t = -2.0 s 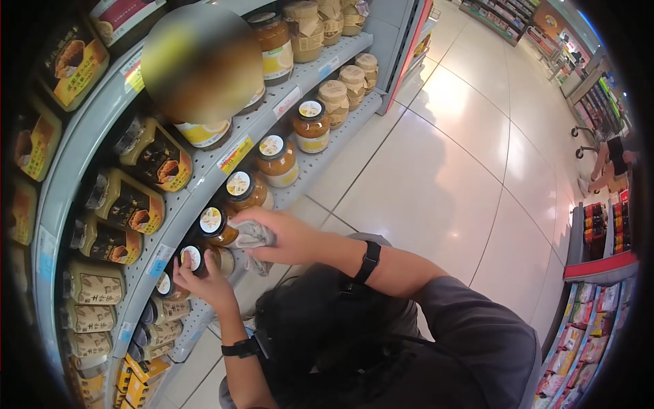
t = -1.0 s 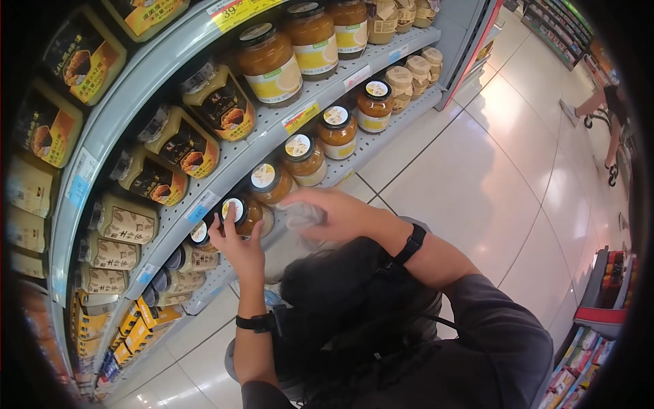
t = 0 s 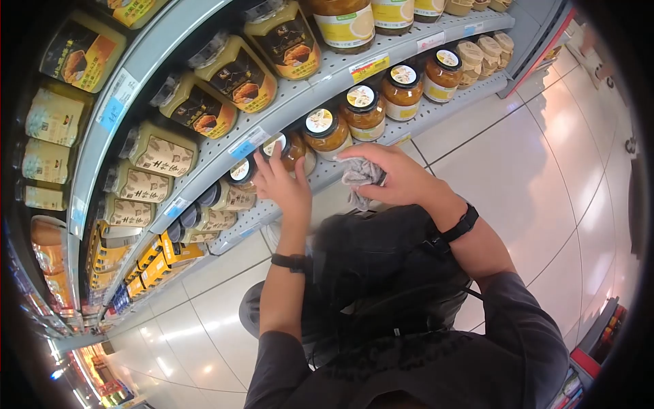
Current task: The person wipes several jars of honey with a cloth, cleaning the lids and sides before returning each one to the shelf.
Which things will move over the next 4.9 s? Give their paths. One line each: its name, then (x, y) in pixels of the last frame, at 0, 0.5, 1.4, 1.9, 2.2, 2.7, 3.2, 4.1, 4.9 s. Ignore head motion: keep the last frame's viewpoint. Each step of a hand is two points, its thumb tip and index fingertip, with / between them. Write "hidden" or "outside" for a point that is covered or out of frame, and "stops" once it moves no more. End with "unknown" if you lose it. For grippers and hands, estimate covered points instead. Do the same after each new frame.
grey cleaning cloth: (361, 178) (370, 152) (388, 131) (375, 192) (364, 206) (339, 219) (348, 208) (351, 225) (365, 224)
amber honey jar with black lid: (326, 132) (329, 130) (336, 153) (354, 238) (349, 231) (351, 229) (351, 221) (342, 218) (346, 225)
left hand: (300, 160)/(278, 144) (342, 141)/(309, 117) (354, 163)/(318, 154) (379, 254)/(333, 236) (378, 249)/(323, 219) (374, 238)/(343, 204) (373, 234)/(341, 198) (369, 231)/(336, 197) (369, 237)/(338, 203)
right hand: (358, 191)/(342, 157) (362, 162)/(359, 127) (381, 131)/(389, 104) (378, 174)/(360, 154) (370, 210)/(345, 194) (354, 228)/(333, 221) (356, 215)/(341, 207) (349, 229)/(342, 224) (355, 216)/(355, 213)

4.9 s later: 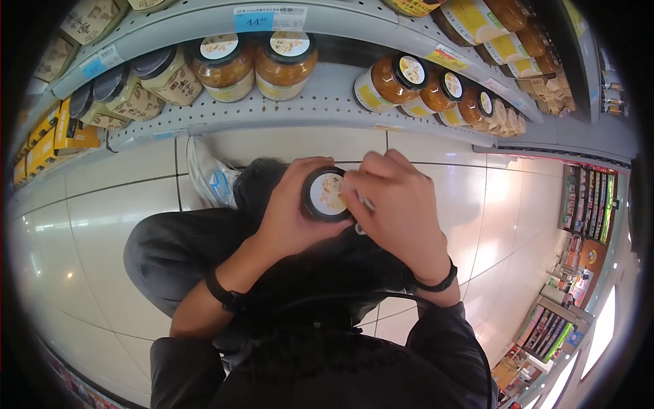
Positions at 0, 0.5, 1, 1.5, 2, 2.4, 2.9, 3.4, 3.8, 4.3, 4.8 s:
grey cleaning cloth: (363, 210) (379, 220) (367, 192) (368, 181) (384, 168) (338, 182) (332, 230) (420, 166) (379, 179) (384, 198) (368, 182)
amber honey jar with black lid: (327, 194) (332, 197) (333, 194) (324, 167) (335, 178) (332, 193) (336, 202) (340, 201) (339, 201) (337, 193) (336, 206)
left hand: (344, 220)/(332, 164) (348, 225)/(332, 166) (342, 228)/(306, 150) (338, 207)/(309, 140) (335, 214)/(317, 146) (337, 228)/(318, 150) (331, 244)/(339, 176) (335, 236)/(334, 167) (338, 235)/(331, 163) (337, 232)/(325, 161) (337, 240)/(334, 168)
right hand: (354, 193)/(358, 191) (364, 207)/(365, 199) (358, 169)/(353, 158) (369, 199)/(382, 154) (384, 164)/(378, 146) (332, 206)/(333, 144) (335, 238)/(315, 222) (423, 149)/(416, 132) (385, 158)/(366, 144) (391, 182)/(380, 166) (364, 163)/(347, 158)

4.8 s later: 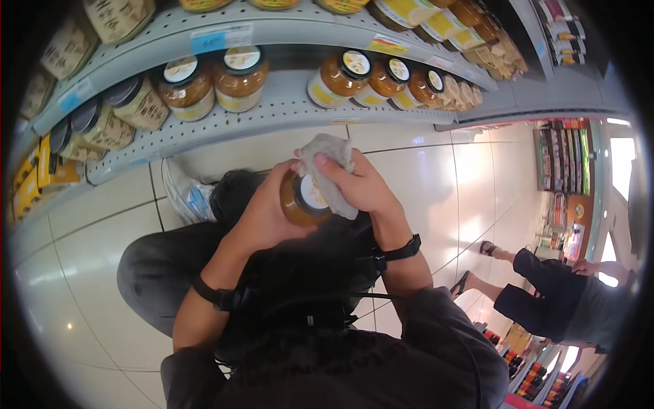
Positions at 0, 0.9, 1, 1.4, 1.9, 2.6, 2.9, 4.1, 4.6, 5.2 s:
grey cleaning cloth: (330, 169) (312, 197) (313, 203) (388, 139) (395, 143) (390, 146) (389, 146) (356, 144) (312, 125) (309, 112)
amber honey jar with black lid: (306, 197) (282, 181) (279, 186) (269, 162) (288, 93) (287, 86) (290, 85) (291, 88) (301, 83) (299, 74)
left hand: (312, 230)/(297, 163) (314, 229)/(300, 166) (318, 227)/(301, 167) (304, 190)/(269, 131) (332, 113)/(283, 67) (328, 99)/(275, 66) (326, 101)/(276, 65) (316, 109)/(269, 63) (284, 120)/(288, 69) (277, 109)/(283, 59)
right hand: (323, 151)/(307, 151) (312, 220)/(308, 172) (318, 216)/(316, 162) (382, 147)/(394, 123) (388, 147)/(402, 124) (386, 152)/(398, 125) (385, 153)/(396, 125) (362, 149)/(368, 113) (319, 138)/(312, 75) (312, 121)/(309, 67)

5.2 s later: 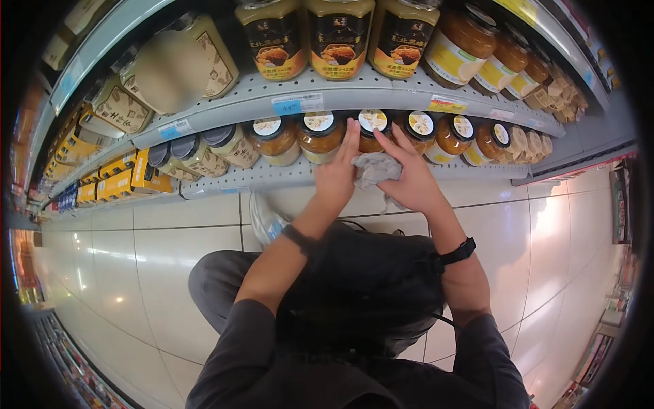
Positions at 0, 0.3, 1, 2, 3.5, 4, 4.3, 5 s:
grey cleaning cloth: (375, 172) (383, 174) (466, 170) (475, 167) (349, 234) (352, 229) (330, 245) (340, 231)
amber honey jar with black lid: (416, 133) (416, 133) (421, 132) (421, 173) (332, 239) (334, 241) (338, 244) (339, 247)
left hand: (352, 164)/(353, 122) (361, 167)/(367, 131) (434, 147)/(420, 110) (430, 190)/(427, 153) (357, 259)/(314, 209) (354, 261)/(321, 207) (351, 263)/(337, 215) (351, 263)/(336, 222)
right hand: (378, 179)/(375, 131) (388, 181)/(383, 136) (462, 172)/(476, 156) (466, 171)/(482, 156) (345, 245)/(345, 234) (345, 233)/(345, 222) (328, 252)/(328, 242) (330, 237)/(335, 230)

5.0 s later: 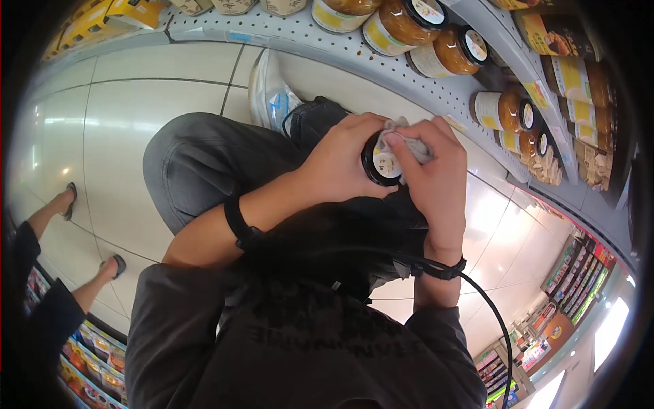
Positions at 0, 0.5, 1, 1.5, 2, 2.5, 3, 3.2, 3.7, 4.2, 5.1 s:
grey cleaning cloth: (407, 144) (403, 147) (427, 176) (399, 169) (402, 173) (412, 150) (387, 109) (386, 114) (410, 134) (384, 101) (386, 168)
amber honey jar with black lid: (382, 158) (381, 157) (358, 136) (367, 161) (374, 165) (378, 176) (386, 164) (390, 170) (392, 184) (416, 166) (442, 186)
left hand: (387, 183)/(394, 128) (388, 182)/(394, 127) (373, 129)/(362, 100) (384, 144)/(384, 119) (390, 160)/(380, 124) (393, 211)/(402, 149) (391, 157)/(386, 112) (358, 115)/(382, 98) (386, 129)/(415, 142) (370, 148)/(396, 136) (365, 137)/(367, 149)
right hand: (390, 145)/(398, 138) (391, 144)/(403, 141) (434, 157)/(431, 149) (398, 169)/(403, 136) (408, 138)/(395, 125) (437, 117)/(423, 116) (350, 191)/(417, 151) (353, 196)/(424, 151) (352, 215)/(426, 161) (372, 185)/(453, 148) (393, 214)/(454, 165)

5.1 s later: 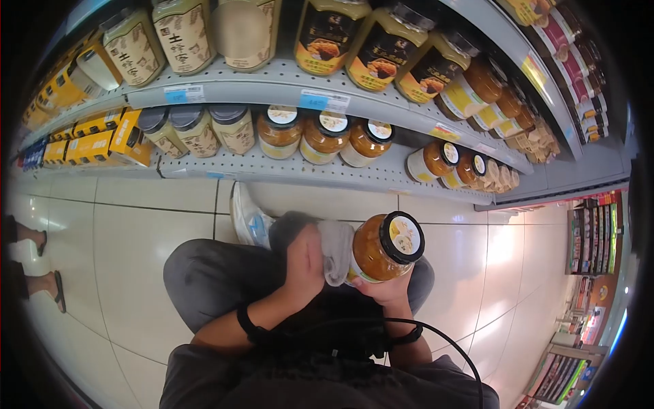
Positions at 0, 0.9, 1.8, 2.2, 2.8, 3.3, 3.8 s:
grey cleaning cloth: (335, 251) (338, 261) (338, 271) (338, 276) (342, 281) stops
amber honey jar with black lid: (384, 247) (397, 245) (415, 178) (405, 158) stops
left hand: (314, 235)/(318, 242) (336, 235)/(352, 229) (342, 240)/(343, 258) (345, 243)/(340, 263) (351, 251)/(345, 269) (353, 256)/(350, 273) (354, 257)/(351, 273)
right hand: (351, 280)/(392, 228) (389, 263)/(401, 231) (401, 187)/(444, 167) (388, 168)/(433, 147) (383, 163)/(429, 149) (384, 168)/(427, 148) (392, 172)/(423, 141)

